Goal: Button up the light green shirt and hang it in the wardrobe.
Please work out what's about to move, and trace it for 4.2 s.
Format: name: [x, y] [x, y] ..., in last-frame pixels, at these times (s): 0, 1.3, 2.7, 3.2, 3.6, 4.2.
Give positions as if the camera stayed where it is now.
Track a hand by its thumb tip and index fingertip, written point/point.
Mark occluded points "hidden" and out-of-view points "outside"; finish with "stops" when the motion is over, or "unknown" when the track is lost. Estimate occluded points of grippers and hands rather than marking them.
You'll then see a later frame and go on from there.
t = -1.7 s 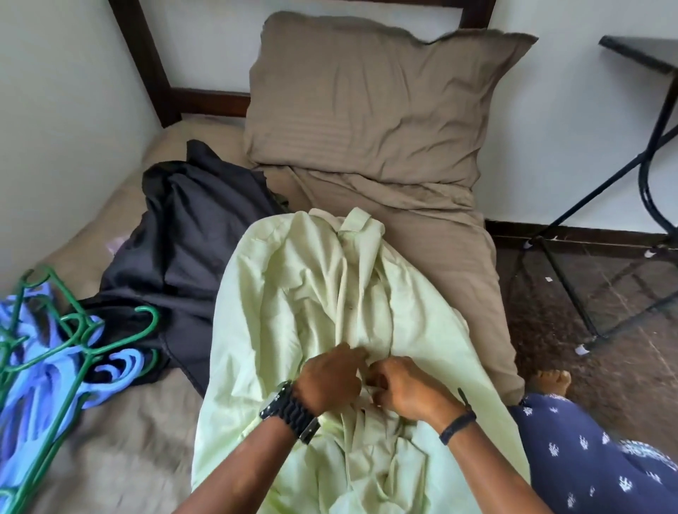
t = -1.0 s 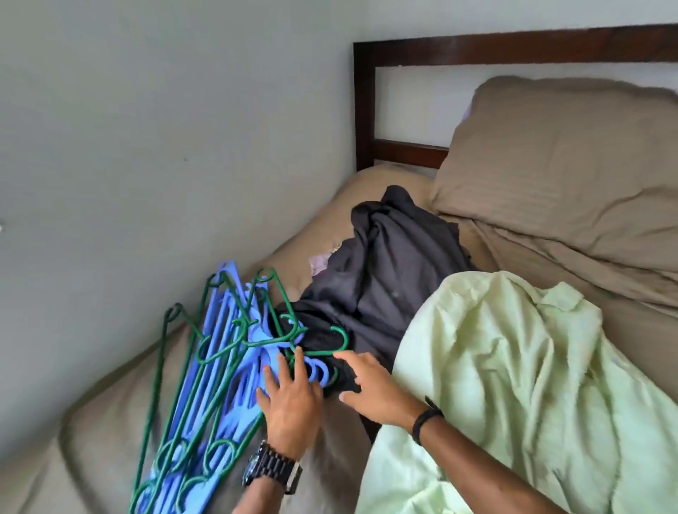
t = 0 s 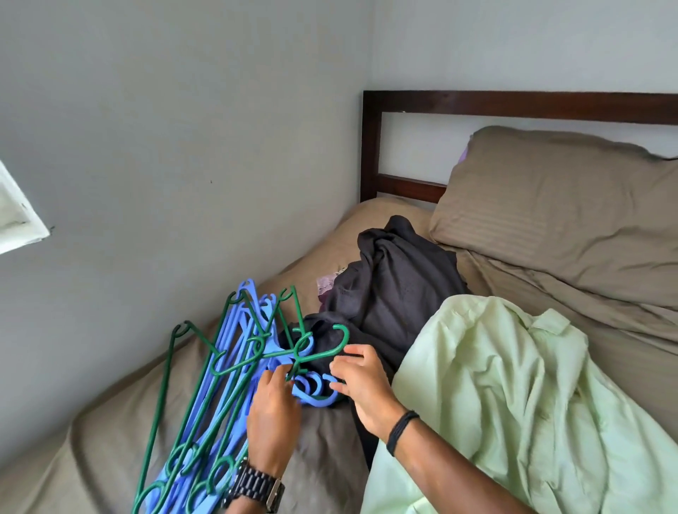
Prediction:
light green shirt: [524, 424] [524, 424] [535, 397] [549, 380] [544, 376] [518, 380]
green plastic hanger: [267, 366] [489, 321] [677, 327] [655, 307] [586, 297] [581, 280]
left hand: [286, 393]/[290, 368] [462, 359]/[469, 371] [520, 300]/[516, 292] [546, 284]/[562, 278] [552, 273]/[553, 273] [564, 250]/[556, 256]
right hand: [331, 364]/[338, 350] [501, 319]/[492, 314] [673, 297]/[673, 313] [653, 268]/[652, 286] [588, 254]/[589, 263] [562, 350]/[556, 338]

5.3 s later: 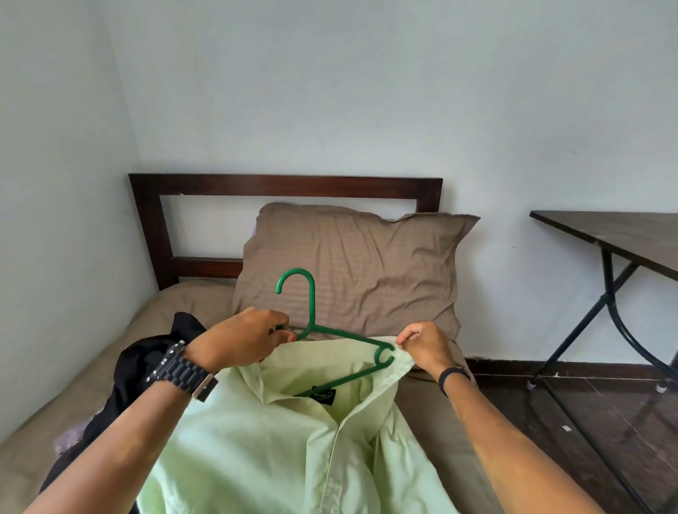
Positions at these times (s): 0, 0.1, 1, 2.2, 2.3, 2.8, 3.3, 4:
light green shirt: [302, 450] [300, 448] [310, 471] [338, 450] [342, 448] [366, 465] [354, 480] [352, 490]
green plastic hanger: [307, 350] [306, 349] [304, 388] [338, 350] [350, 351] [368, 361] stops
left hand: [293, 333]/[284, 343] [296, 332]/[285, 340] [308, 355]/[296, 362] [319, 328]/[316, 337] [324, 347]/[321, 337] [331, 358]/[332, 350] [348, 392]/[348, 376] [360, 412]/[358, 413]
right hand: [404, 344]/[395, 345] [408, 342]/[396, 339] [344, 411]/[333, 391] [364, 334]/[372, 334] [377, 334]/[384, 335] [410, 358]/[403, 352] [395, 377]/[387, 368] [375, 415]/[379, 410]

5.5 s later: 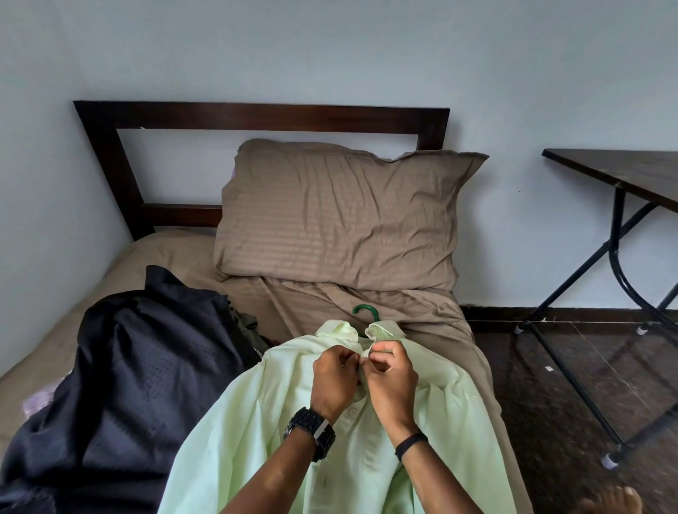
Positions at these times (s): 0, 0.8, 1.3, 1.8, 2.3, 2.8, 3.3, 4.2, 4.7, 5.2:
light green shirt: [350, 445] [349, 448] [348, 449] [351, 448] [348, 454] [346, 439] [349, 435] [351, 422] [354, 425] [354, 428]
left hand: [353, 356]/[360, 362] [357, 355]/[366, 363] [356, 353]/[363, 364] [351, 357]/[348, 349] [354, 379]/[344, 372] [339, 349]/[345, 354] [358, 353]/[351, 354] [356, 331]/[359, 338] [361, 330]/[365, 339] [364, 332]/[368, 340]
right hand: [365, 360]/[371, 350] [362, 363]/[375, 353] [365, 364]/[373, 353] [364, 359]/[364, 351] [365, 380]/[367, 372] [369, 349]/[354, 332] [368, 356]/[380, 359] [381, 339]/[393, 335] [380, 332]/[387, 329] [379, 332]/[387, 328]

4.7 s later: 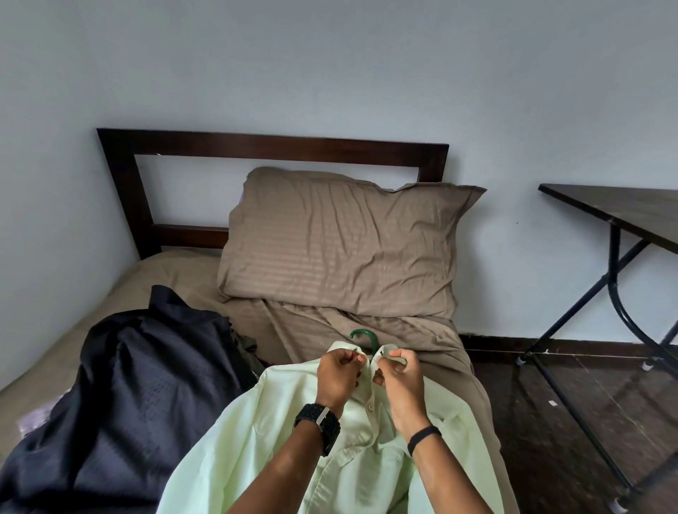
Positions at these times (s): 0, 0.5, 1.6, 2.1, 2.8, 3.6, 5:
left hand: [359, 357]/[363, 366] [362, 359]/[366, 367] [358, 363]/[364, 370] [358, 365]/[363, 373] [361, 362]/[368, 364] [371, 377]/[368, 371] [357, 374]/[369, 373]

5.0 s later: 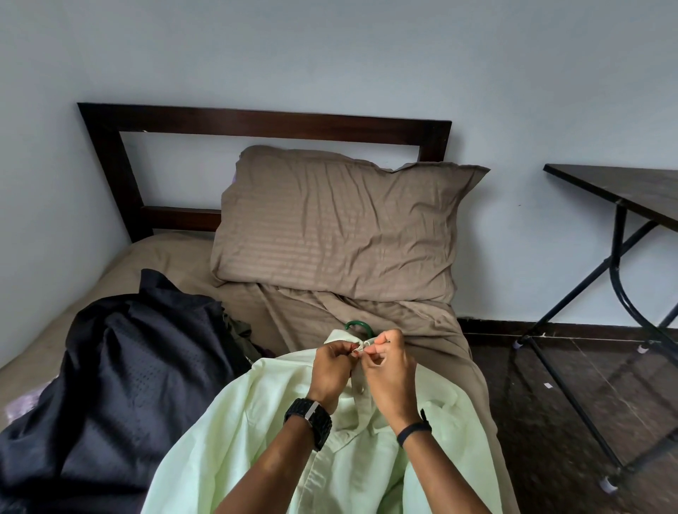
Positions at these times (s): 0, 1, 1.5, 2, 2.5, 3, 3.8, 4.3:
light green shirt: [339, 450] [347, 449] [343, 448] [348, 447] [333, 442] [340, 438] [468, 319] hidden
green plastic hanger: [360, 329] [360, 329] [360, 329] [360, 329] [360, 329] [372, 357] [608, 8] hidden
left hand: [352, 360]/[365, 358] [353, 344]/[364, 357] [361, 341]/[376, 349] [365, 347]/[381, 355] [328, 324]/[324, 322] [344, 368]/[340, 358] [412, 117]/[424, 103] outside
right hand: [365, 354]/[376, 345] [364, 347]/[370, 346] [378, 348]/[367, 344] [372, 345]/[369, 347] [397, 345]/[392, 347] [371, 364]/[387, 359] [503, 126]/[501, 95] outside

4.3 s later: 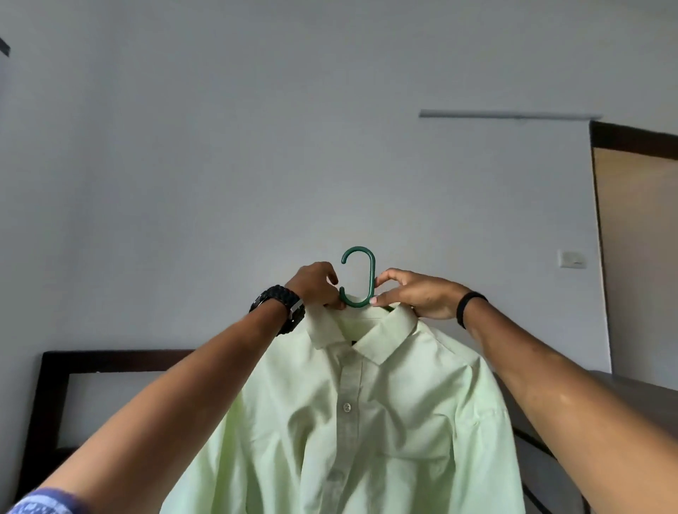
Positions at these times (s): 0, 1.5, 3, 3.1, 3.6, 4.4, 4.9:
light green shirt: [355, 429] [394, 351] outside outside outside hidden hidden
green plastic hanger: [357, 302] [369, 189] outside outside outside hidden hidden
left hand: [343, 305]/[336, 287] [350, 197]/[341, 199] [638, 254]/[630, 264] [666, 216]/[657, 228] outside unknown
right hand: [372, 309]/[369, 292] [431, 207]/[432, 217] outside outside outside unknown

